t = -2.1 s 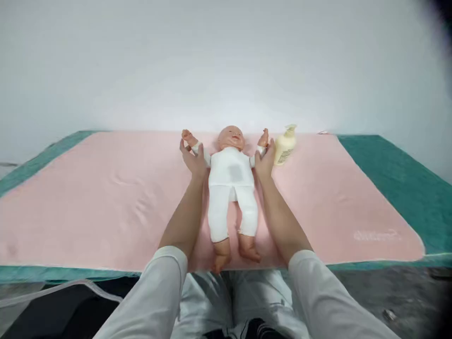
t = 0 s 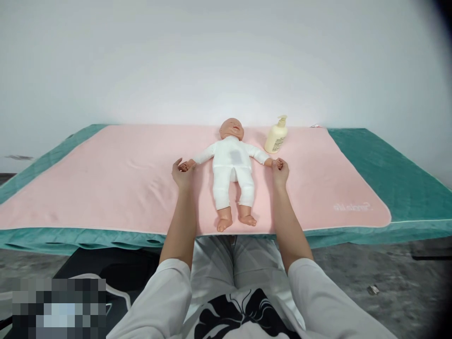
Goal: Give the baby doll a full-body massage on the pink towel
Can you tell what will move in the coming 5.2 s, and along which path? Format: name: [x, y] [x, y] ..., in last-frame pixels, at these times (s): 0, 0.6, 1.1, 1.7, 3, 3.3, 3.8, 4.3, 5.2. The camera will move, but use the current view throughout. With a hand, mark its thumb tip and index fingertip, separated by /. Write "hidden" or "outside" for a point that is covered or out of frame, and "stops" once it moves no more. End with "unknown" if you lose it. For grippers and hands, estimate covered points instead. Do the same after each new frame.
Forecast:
left hand: [195, 165]/[182, 159] [181, 161]/[184, 160] [185, 162]/[182, 159] [181, 161]/[183, 159] [180, 162]/[181, 160] [185, 162]/[182, 160] [181, 163]/[181, 160] stops

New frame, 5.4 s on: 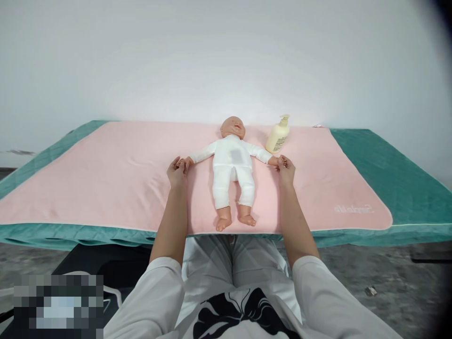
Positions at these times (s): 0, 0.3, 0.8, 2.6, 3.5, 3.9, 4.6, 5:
right hand: [279, 157]/[280, 156] [278, 157]/[279, 158] [282, 157]/[278, 158] [284, 156]/[279, 158] [283, 156]/[278, 158] [278, 157]/[286, 153] [252, 157]/[254, 148] [240, 165]/[235, 159]

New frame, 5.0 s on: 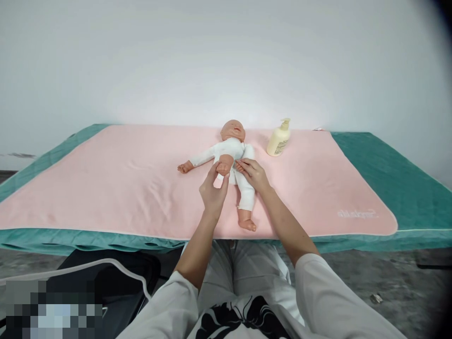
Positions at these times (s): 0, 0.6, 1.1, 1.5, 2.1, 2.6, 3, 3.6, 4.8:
left hand: [226, 175]/[218, 162] [229, 189]/[221, 177] [217, 230]/[209, 221] [215, 233]/[210, 224] [215, 232]/[209, 223] [215, 217]/[207, 206] [220, 187]/[211, 176] [229, 178]/[220, 166] [215, 233]/[208, 220]
right hand: [242, 169]/[236, 162] [250, 165]/[249, 156] [277, 161]/[282, 155] [280, 164]/[283, 163] [281, 163]/[283, 162] [264, 164]/[265, 156] [249, 168]/[245, 160] [248, 170]/[242, 163] [282, 163]/[284, 162]

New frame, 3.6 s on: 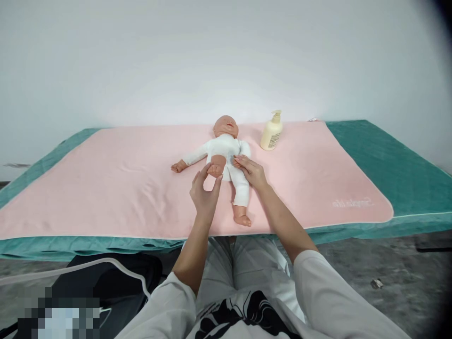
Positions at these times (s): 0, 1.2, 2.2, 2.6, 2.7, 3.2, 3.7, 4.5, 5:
left hand: [220, 176]/[210, 164] [210, 231]/[202, 219] [212, 228]/[204, 218] [217, 210]/[207, 198] [219, 203]/[210, 190] [219, 175]/[210, 162] [219, 179]/[210, 166] [214, 217]/[202, 204] [212, 228]/[203, 216]
right hand: [240, 166]/[234, 160] [276, 157]/[278, 156] [257, 158]/[263, 148] [239, 164]/[235, 159] [237, 165]/[232, 160] [234, 166]/[227, 161] [238, 164]/[234, 158] [272, 155]/[279, 152] [272, 158]/[279, 156]

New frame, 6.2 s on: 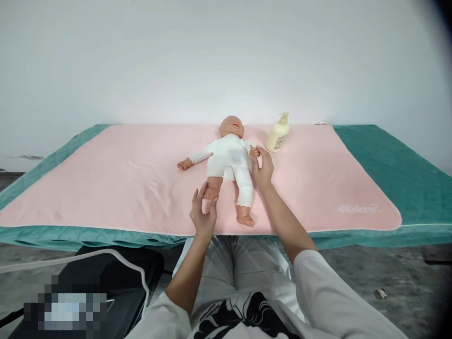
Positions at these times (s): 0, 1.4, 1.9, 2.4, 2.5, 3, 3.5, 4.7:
left hand: [214, 198]/[205, 185] [218, 200]/[208, 185] [213, 220]/[203, 207] [212, 223]/[206, 212] [212, 224]/[206, 212] [213, 214]/[206, 204] [218, 187]/[208, 174] [215, 204]/[209, 190]
right hand: [256, 158]/[256, 148] [267, 156]/[274, 145] [275, 160]/[282, 152] [280, 158]/[282, 157] [279, 158]/[283, 157] [268, 157]/[275, 148] [241, 163]/[242, 154] [262, 153]/[266, 143]

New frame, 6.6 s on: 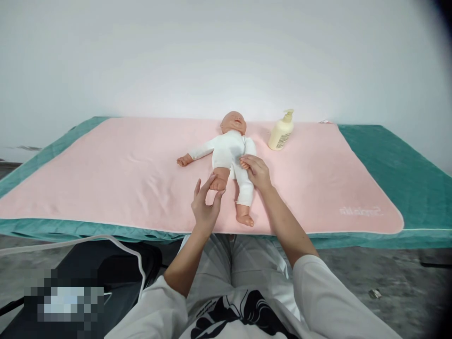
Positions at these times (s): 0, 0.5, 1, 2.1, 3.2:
left hand: [221, 190]/[214, 177] [224, 175]/[217, 162] [215, 196]/[208, 183] [211, 222]/[206, 210] [219, 183]/[212, 169]
right hand: [248, 164]/[240, 160] [248, 165]/[238, 161] [263, 157]/[270, 148] [277, 158]/[286, 154] [249, 163]/[243, 156]

